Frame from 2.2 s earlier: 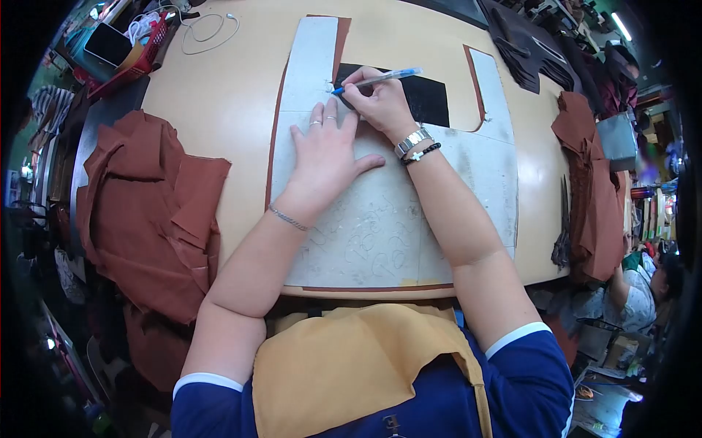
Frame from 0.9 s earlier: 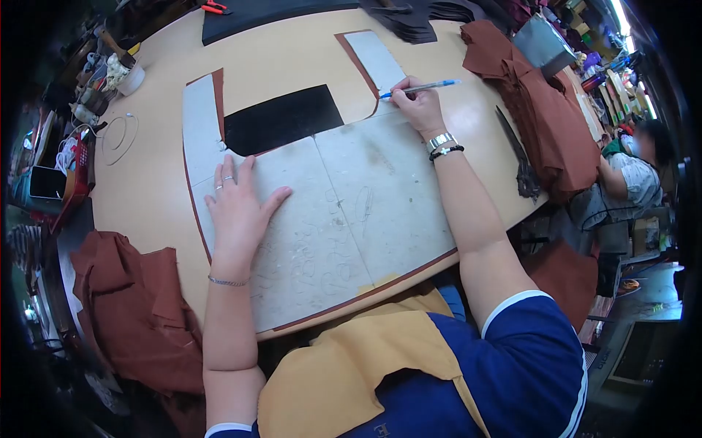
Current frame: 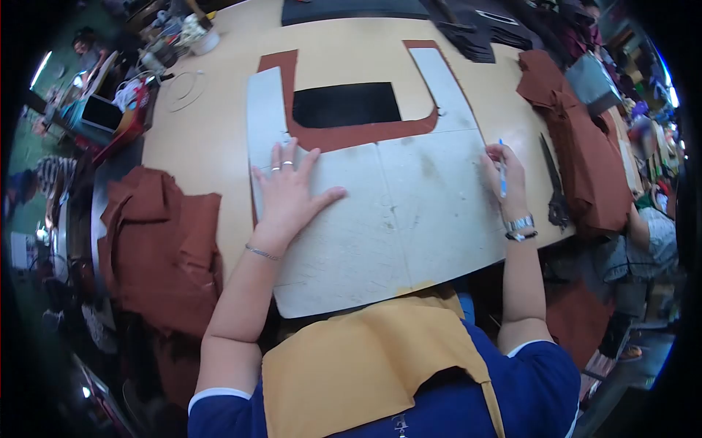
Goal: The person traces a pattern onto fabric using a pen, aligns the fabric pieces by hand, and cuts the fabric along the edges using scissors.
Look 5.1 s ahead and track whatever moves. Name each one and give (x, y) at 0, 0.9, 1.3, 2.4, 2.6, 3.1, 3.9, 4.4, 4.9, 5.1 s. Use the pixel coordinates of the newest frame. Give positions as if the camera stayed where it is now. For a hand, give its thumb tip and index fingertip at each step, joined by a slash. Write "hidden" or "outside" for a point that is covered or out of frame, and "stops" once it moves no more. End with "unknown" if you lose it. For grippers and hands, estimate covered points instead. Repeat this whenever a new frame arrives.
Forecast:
blue ballpoint pen: (502, 168) (395, 111) (325, 101) (397, 108) (481, 165) (530, 183) (550, 203) (501, 197) (495, 196) (493, 195)
white U-shaped pattern template: (391, 214) (385, 217) (385, 217) (385, 217) (393, 213) (391, 218) (565, 140) (546, 134) stops
rust-brown fabric panel: (367, 135) (367, 135) (367, 135) (367, 135) (367, 135) (367, 135) (399, 209) (161, 302) (123, 382) (112, 376)
left hand: (339, 193)/(311, 150) (332, 168)/(298, 134) (333, 170)/(296, 131) (330, 168)/(296, 133) (331, 168)/(297, 132) (308, 159)/(257, 132) (268, 175)/(247, 174) (70, 314)/(70, 298) (70, 373)/(69, 363) (59, 361)/(56, 347)
right hand: (484, 157)/(490, 151) (367, 112)/(363, 106) (298, 112)/(301, 110) (362, 90)/(357, 94) (466, 152)/(472, 145) (501, 171)/(501, 163) (568, 176)/(573, 159) (485, 183)/(490, 165) (478, 188)/(484, 169) (477, 188)/(484, 170)

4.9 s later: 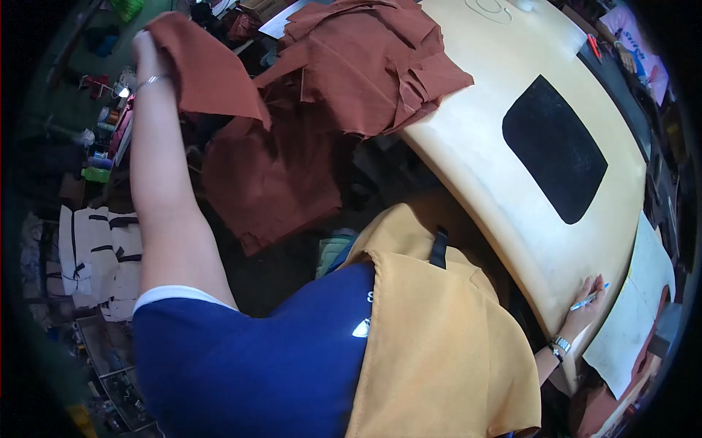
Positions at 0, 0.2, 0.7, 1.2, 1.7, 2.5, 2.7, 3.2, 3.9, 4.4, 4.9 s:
blue ballpoint pen: (589, 298) (589, 297) (589, 297) (588, 297) (589, 296) (623, 155) (660, 179) hidden (676, 248) (586, 297) (588, 374)
rust-brown fabric panel: (214, 77) (225, 55) (265, 156) (289, 132) stops
rust-brown fabric panel: (362, 66) (362, 66) (362, 66) (362, 66) (366, 64) (534, 111) (585, 131) (608, 175) (655, 131) (568, 184) (510, 256)
left hand: (156, 37)/(166, 33) (164, 17)/(176, 9) (192, 168)/(186, 172) (303, 93)/(312, 69) (315, 33)/(316, 34) (583, 110)/(581, 98) (581, 78)/(581, 69) (578, 55)/(571, 48) (602, 49)/(602, 45) (507, 149)/(510, 146) (494, 176)/(498, 162)
right hand: (590, 279)/(600, 276) (589, 280)/(599, 276) (588, 280)/(599, 277) (588, 281)/(599, 277) (589, 281)/(600, 277) (614, 132)/(615, 126) (655, 150)/(658, 146) unknown

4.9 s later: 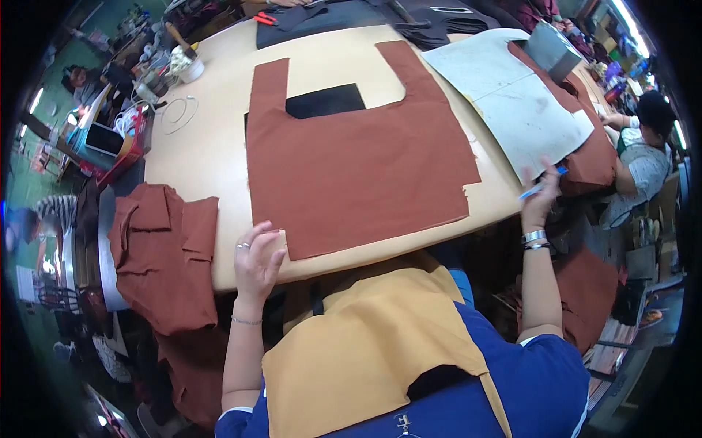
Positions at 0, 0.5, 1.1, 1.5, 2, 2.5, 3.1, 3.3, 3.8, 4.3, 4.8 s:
blue ballpoint pen: (543, 184) hidden hidden hidden (478, 154) (476, 149) (473, 143) (479, 146) (482, 148) (484, 149) (449, 107)
white U-shaped pattern template: (513, 99) (515, 93) (451, 24) (390, 86) (366, 177) (367, 165) (365, 166) (363, 162) (365, 165) (366, 167) (367, 173)
left hand: (284, 248)/(276, 236) (289, 247)/(283, 237) (271, 122)/(288, 121) (256, 132)/(279, 129) (264, 199)/(253, 189) (265, 189)/(250, 175) (264, 191)/(250, 176) (261, 189)/(251, 175) (262, 191)/(250, 176) (259, 189)/(249, 175) (342, 132)/(336, 111)
right hand: (528, 172)/(541, 163) (566, 124)/(566, 122) outside (522, 30)/(497, 17) (458, 155)/(465, 142) (456, 151)/(465, 137) (457, 148)/(464, 136) (463, 146)/(465, 139) (463, 149)/(465, 137) (465, 148)/(466, 138) (436, 93)/(424, 94)

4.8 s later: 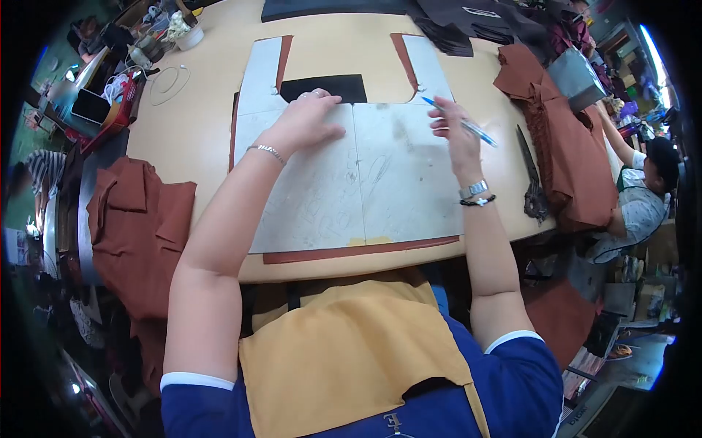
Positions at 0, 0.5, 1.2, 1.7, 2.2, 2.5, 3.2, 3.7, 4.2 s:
blue ballpoint pen: (461, 122) (391, 97) (394, 95) (312, 78) (304, 81) (328, 71) (449, 91) (462, 93) (493, 170)
white U-shaped pattern template: (359, 170) (359, 170) (359, 170) (359, 170) (359, 170) (359, 170) (359, 170) (359, 170) (370, 191)
left hand: (338, 129)/(334, 104) (339, 132)/(338, 105) (317, 143)/(305, 117) (316, 148)/(290, 111) (315, 148)/(287, 108) (316, 148)/(293, 110) (313, 149)/(293, 111) (314, 148)/(293, 112) (307, 174)/(270, 126)
right hand: (449, 104)/(436, 101) (368, 97)/(370, 99) (368, 95)/(368, 94) (290, 87)/(292, 86) (282, 91)/(285, 90) (308, 75)/(308, 76) (427, 89)/(429, 91) (441, 86)/(438, 86) (470, 154)/(474, 146)

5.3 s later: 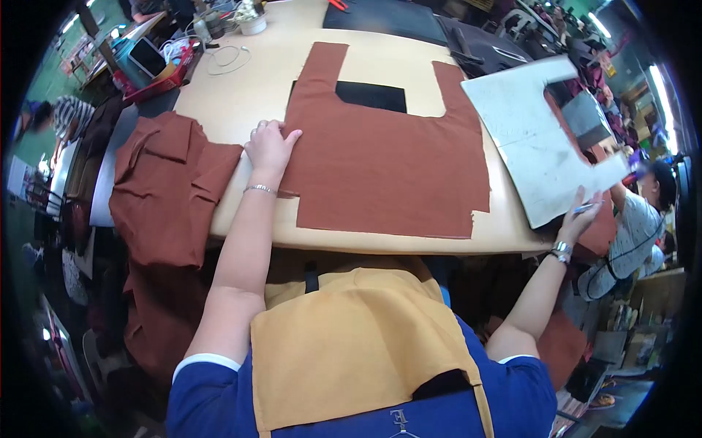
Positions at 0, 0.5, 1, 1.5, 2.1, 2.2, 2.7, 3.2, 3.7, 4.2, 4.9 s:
blue ballpoint pen: (585, 207) (487, 177) (485, 181) (484, 181) (482, 183) (479, 183) (478, 182) (489, 183) (460, 178) (416, 239) (568, 197)
rust-brown fabric panel: (384, 170) (336, 188) (134, 268) (180, 321) (166, 309) stops
rust-brown fabric panel: (170, 186) (170, 186) (170, 186) (170, 186) (170, 186) (182, 186) (214, 143) (339, 190) (357, 188) (360, 182) (382, 167)
left hand: (297, 132)/(281, 128) (258, 137)/(268, 143) (56, 298)/(57, 285) (140, 378)/(142, 395) (160, 246)/(157, 233) (151, 211)/(148, 202) (172, 135)/(175, 127) (311, 140)/(310, 116) (225, 137)/(221, 122) (324, 242)/(332, 229) (233, 121)/(224, 104)
right hand: (579, 186)/(595, 188) (472, 167)/(480, 156) (472, 168)/(478, 159) (470, 170)/(478, 160) (469, 173)/(476, 162) (468, 173)/(475, 160) (467, 174)/(475, 161) (481, 167)/(481, 161) (445, 162)/(443, 166) (395, 254)/(406, 221) (546, 165)/(549, 146)

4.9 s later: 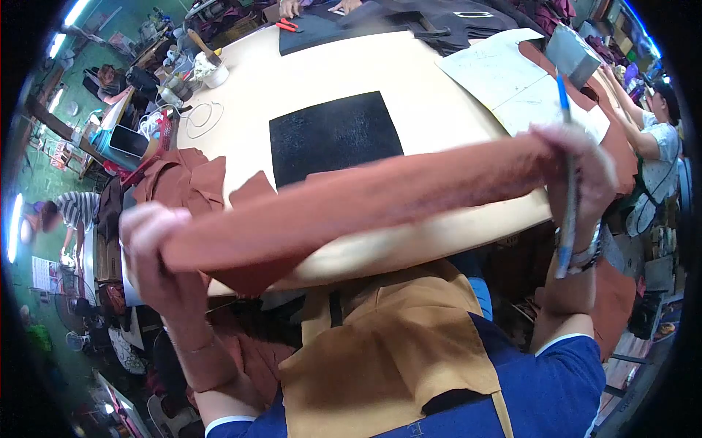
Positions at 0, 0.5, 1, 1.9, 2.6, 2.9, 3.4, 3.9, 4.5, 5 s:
blue ballpoint pen: (568, 175) outside (476, 104) (553, 197) (571, 172) (582, 155) (605, 107) (512, 187) (508, 185) (503, 182)
white U-shaped pattern template: (521, 93) (521, 93) (521, 93) (521, 93) (552, 76) (524, 38) (409, 136) (388, 190) (386, 185) (385, 181)
rust-brown fabric panel: (356, 203) (335, 7) (363, 72) (386, 187) (380, 196) stops
left hand: (194, 221)/(181, 210) outside (279, 143)/(286, 134) (315, 272)/(314, 263) (302, 256)/(295, 247) (285, 216)/(287, 206) (283, 175)/(282, 163) (282, 204)/(270, 189) (284, 196)/(271, 183) (284, 196)/(271, 183)
right hand: (534, 143)/(531, 120) outside (469, 99)/(461, 90) (540, 181)/(554, 168) (599, 87)/(597, 80) unknown

